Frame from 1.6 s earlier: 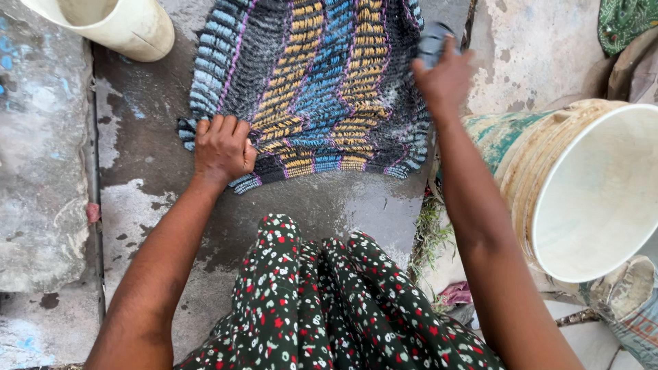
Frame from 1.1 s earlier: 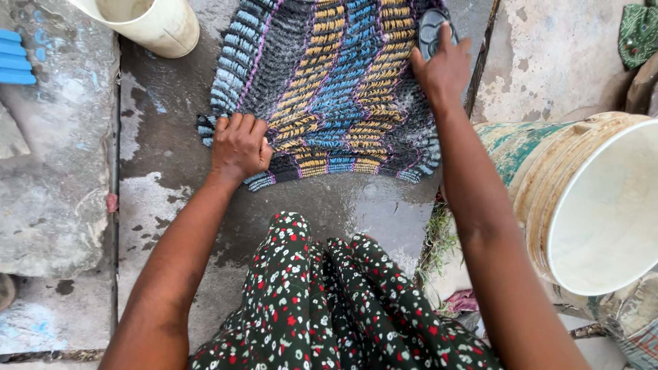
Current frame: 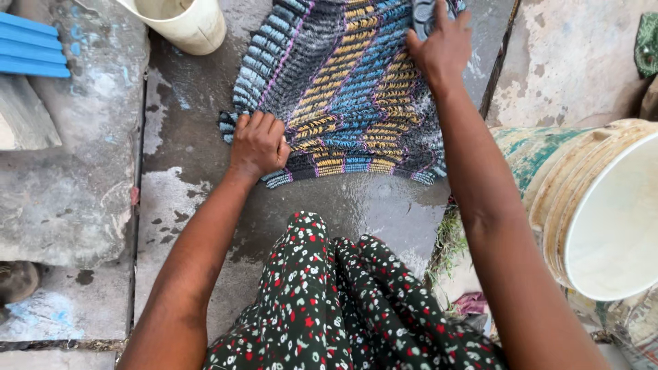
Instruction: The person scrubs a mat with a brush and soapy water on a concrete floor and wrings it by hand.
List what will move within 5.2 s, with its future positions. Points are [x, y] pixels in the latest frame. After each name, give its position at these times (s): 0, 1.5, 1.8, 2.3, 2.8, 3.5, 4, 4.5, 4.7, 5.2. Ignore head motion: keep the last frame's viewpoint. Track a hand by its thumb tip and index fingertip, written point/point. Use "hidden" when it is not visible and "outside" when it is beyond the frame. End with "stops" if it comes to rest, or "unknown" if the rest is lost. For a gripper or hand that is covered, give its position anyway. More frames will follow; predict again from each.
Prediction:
striped knitted mat: [344, 92] [345, 114] [357, 94] [333, 113] [337, 109] [351, 100] [347, 102] [334, 113] [338, 115] [342, 94]
grey scrub brush: [427, 15] [427, 36] [313, 108] [335, 69] [392, 35] [301, 103] [308, 101] [378, 6] [340, 15] [474, 18]
left hand: [281, 139]/[274, 136] [281, 142]/[287, 118] [280, 142]/[286, 118] [280, 142]/[285, 116] [281, 142]/[286, 117] [281, 142]/[284, 116] [282, 143]/[286, 117] [293, 105]/[281, 112] [294, 79]/[270, 60] [278, 37]/[266, 30]
right hand: [404, 36]/outside [405, 60]/[431, 29] [328, 126]/[338, 89] [340, 97]/[351, 56] [375, 64]/[400, 26] [314, 126]/[314, 82] [323, 113]/[332, 73] [365, 17]/outside [332, 34]/outside [459, 9]/[466, 0]

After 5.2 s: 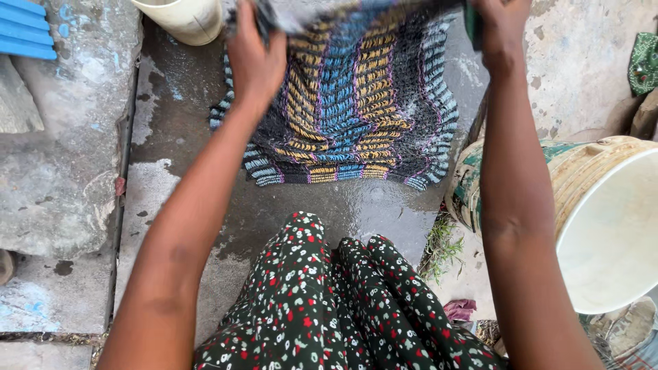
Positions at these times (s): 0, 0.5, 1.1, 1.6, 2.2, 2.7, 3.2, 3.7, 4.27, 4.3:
striped knitted mat: [339, 92] [344, 105] [333, 107] stops
grey scrub brush: [474, 23] [329, 92] [340, 87] [415, 49] [413, 52] [466, 41] [442, 52] [386, 67] [365, 89] [388, 73]
left hand: [277, 32]/[264, 24] [293, 128]/[299, 112] [274, 133]/[279, 119] [274, 133]/[282, 118] [277, 130]/[283, 117] [277, 126]/[282, 113] [277, 125]/[282, 112] [278, 129]/[279, 117] stops
right hand: [459, 12]/[467, 4] [346, 98]/[352, 72] [341, 111]/[364, 84] [397, 73]/[422, 47] [398, 76]/[418, 53] [445, 57]/[473, 37] [419, 69]/[450, 44] [382, 95]/[405, 66] [363, 112]/[377, 80] [382, 99]/[398, 68]

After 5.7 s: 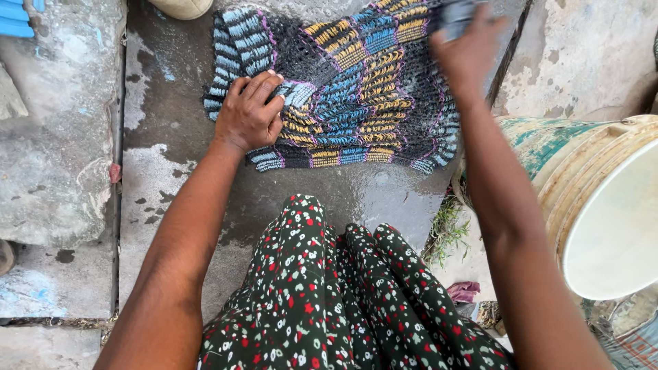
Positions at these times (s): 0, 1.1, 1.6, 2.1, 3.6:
grey scrub brush: [458, 18] [470, 25] [404, 41] [305, 111] [474, 12]
right hand: [433, 42]/[469, 3] [444, 47]/[472, 12] [397, 74]/[413, 42] [323, 134]/[330, 86] [446, 30]/outside

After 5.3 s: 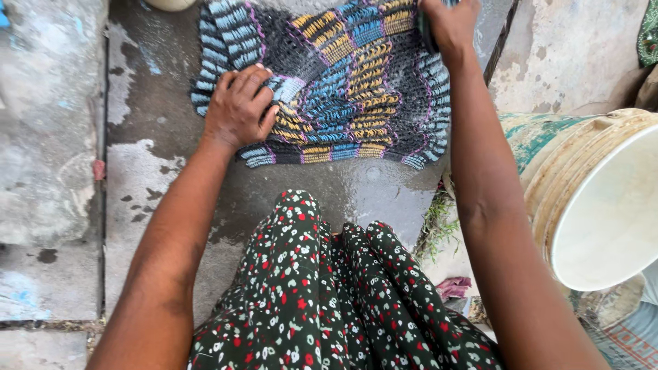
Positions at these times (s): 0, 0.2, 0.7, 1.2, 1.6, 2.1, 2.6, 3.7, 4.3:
striped knitted mat: [327, 84] [327, 85] [328, 90] [339, 95] outside outside outside outside [347, 28]
grey scrub brush: hidden [436, 13] [424, 119] [427, 117] outside [478, 56] [295, 54] [419, 96] [264, 95]
left hand: [275, 107]/[266, 96] [269, 103]/[269, 92] [207, 25]/[213, 28] [295, 128]/[270, 27] outside [300, 70]/[267, 58] [276, 112]/[266, 93] [259, 112]/[249, 100] [262, 121]/[233, 66]

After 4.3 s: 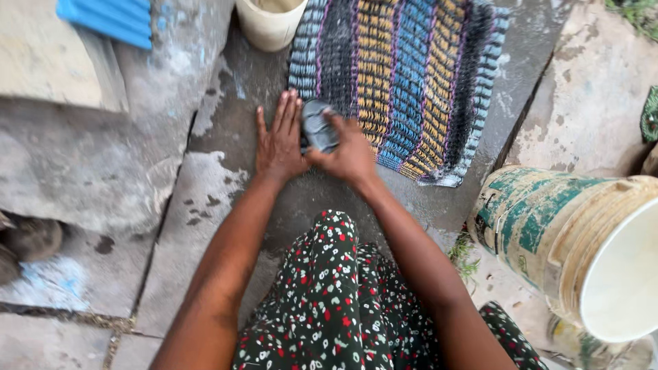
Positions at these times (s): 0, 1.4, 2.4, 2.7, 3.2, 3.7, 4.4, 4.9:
striped knitted mat: [399, 77] [399, 80] [391, 69] [403, 62] [381, 65] [378, 66] stops
grey scrub brush: [319, 125] [432, 91] [393, 135] [316, 124] [416, 87] [466, 82] [371, 90] [442, 74]
left hand: [312, 147]/[296, 99] [307, 143]/[303, 99] [334, 119]/[340, 90] [303, 127]/[300, 115] [295, 131]/[276, 127] stops
right hand: [324, 153]/[343, 113] [414, 110]/[445, 84] [375, 151]/[408, 122] [315, 149]/[337, 111] [394, 103]/[409, 95] [437, 99]/[466, 88] [363, 112]/[381, 96] [414, 95]/[442, 78]

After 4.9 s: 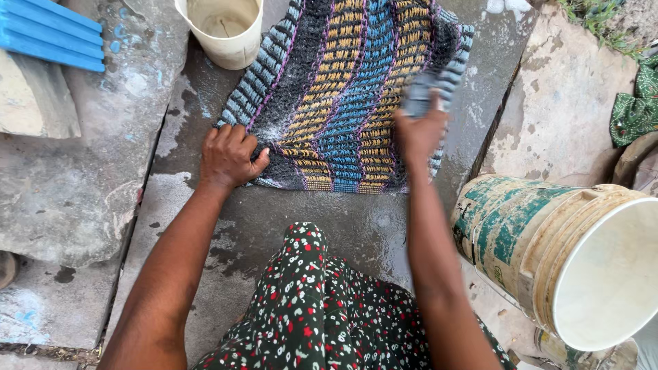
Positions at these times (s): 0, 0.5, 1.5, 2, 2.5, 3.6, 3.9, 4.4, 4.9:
striped knitted mat: [352, 90] [351, 93] [351, 80] [363, 92] [363, 95] [354, 93] [355, 90] [362, 102] [351, 114]
grey scrub brush: [419, 96] [435, 95] [420, 144] [294, 122] [285, 121] [416, 91] [358, 94] [284, 119] [376, 121]
left hand: [266, 150]/[247, 150] [265, 148]/[246, 148] [272, 95]/[288, 65] [238, 145]/[244, 140] [236, 142]/[241, 140] [234, 144]/[236, 144] [238, 146]/[239, 144] [237, 146]/[238, 145] [263, 116]/[264, 112]
right hand: [392, 116]/[419, 99] [409, 111]/[445, 86] [401, 159]/[432, 134] [301, 149]/[319, 112] [294, 146]/[323, 115] [396, 106]/[437, 87] [349, 121]/[375, 98] [294, 140]/[308, 98] [361, 139]/[391, 107]

